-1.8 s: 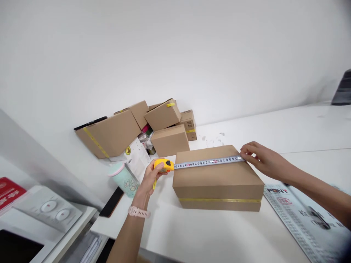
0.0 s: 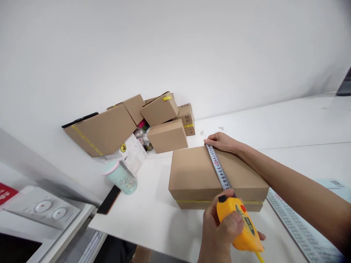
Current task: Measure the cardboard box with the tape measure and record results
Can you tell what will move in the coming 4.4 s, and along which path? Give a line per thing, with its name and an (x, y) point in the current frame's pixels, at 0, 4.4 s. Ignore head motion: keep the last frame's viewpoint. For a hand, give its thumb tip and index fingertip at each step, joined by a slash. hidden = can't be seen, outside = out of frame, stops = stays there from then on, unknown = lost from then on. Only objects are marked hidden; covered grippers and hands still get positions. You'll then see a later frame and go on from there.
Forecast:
yellow tape measure: (237, 223) (222, 242)
left hand: (241, 221)/(234, 193) (226, 238)/(205, 206)
right hand: (202, 140)/(210, 146) (310, 177)/(312, 182)

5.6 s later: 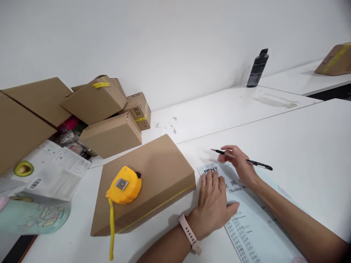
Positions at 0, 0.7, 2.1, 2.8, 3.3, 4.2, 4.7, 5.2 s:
black and clear pen: (242, 159) (237, 155) (232, 156) stops
right hand: (231, 147)/(221, 152) (211, 158)/(217, 162) (213, 163)/(220, 167) (213, 162)/(220, 167) (215, 162)/(221, 166) stops

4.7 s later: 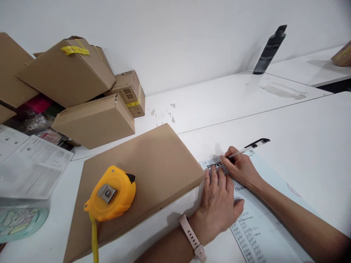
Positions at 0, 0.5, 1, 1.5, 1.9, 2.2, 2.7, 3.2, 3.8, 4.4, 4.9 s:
yellow tape measure: (112, 194) (112, 194) (112, 194) (112, 194) (112, 194) (112, 194) (112, 194) (110, 202) outside (28, 224) (37, 215)
black and clear pen: (245, 150) (245, 149) (245, 149) (247, 148) (248, 148) (251, 164) (236, 172) stops
left hand: (244, 198)/(228, 174) (244, 199)/(228, 174) (244, 198)/(228, 174) (245, 198)/(227, 175) (245, 199)/(228, 175) (245, 199)/(228, 174) (253, 222)/(252, 197) (127, 212)/(101, 187) unknown
right hand: (221, 157)/(228, 162) (222, 157)/(228, 161) (222, 157)/(228, 162) (223, 157)/(229, 161) (223, 157)/(229, 161) (227, 153)/(223, 152) (236, 151)/(222, 145) (245, 145)/(233, 138) unknown

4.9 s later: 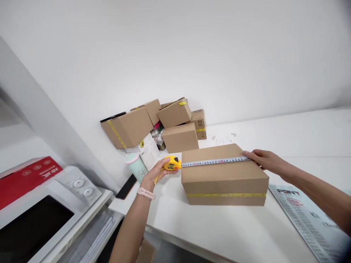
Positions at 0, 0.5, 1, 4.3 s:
yellow tape measure: (172, 164) (175, 171) (243, 210) (257, 251)
flat cardboard box with yellow tape: (223, 175) (223, 175) (223, 175) (232, 174)
left hand: (172, 157)/(176, 159) (176, 172)/(178, 161) (234, 196)/(247, 201) (234, 224)/(252, 242)
right hand: (242, 151)/(249, 162) (243, 144)/(245, 151) (212, 145)/(215, 149) (245, 148)/(224, 145)

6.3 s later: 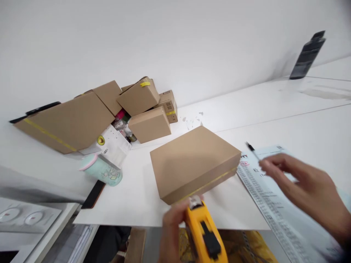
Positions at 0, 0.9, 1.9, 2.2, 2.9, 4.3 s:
yellow tape measure: (205, 233) (171, 153) stops
black and clear pen: (259, 159) (257, 146) (274, 142) (271, 143) (270, 140) (268, 135)
left hand: (205, 237)/(188, 201) (216, 169)/(219, 156) (274, 185)/(253, 166) stops
right hand: (259, 166)/(259, 167) (250, 140)/(253, 137) (245, 149)/(255, 154) (243, 150)/(254, 156) (245, 151)/(254, 155) (248, 151)/(256, 155)

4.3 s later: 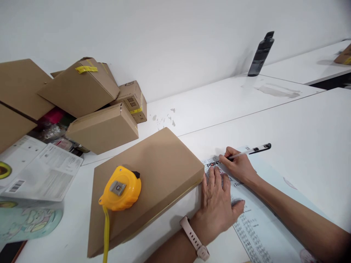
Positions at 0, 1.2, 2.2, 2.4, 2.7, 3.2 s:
black and clear pen: (247, 152) (247, 151) (247, 151) (252, 151) (246, 169) (231, 195)
left hand: (247, 200)/(226, 174) (247, 201)/(226, 175) (247, 201)/(226, 175) (246, 200)/(226, 174) (246, 200)/(226, 175) (186, 225)/(181, 216)
right hand: (221, 158)/(229, 162) (222, 158)/(229, 161) (222, 157)/(230, 161) (223, 154)/(231, 158) (230, 151)/(220, 150) (227, 150)/(219, 147)

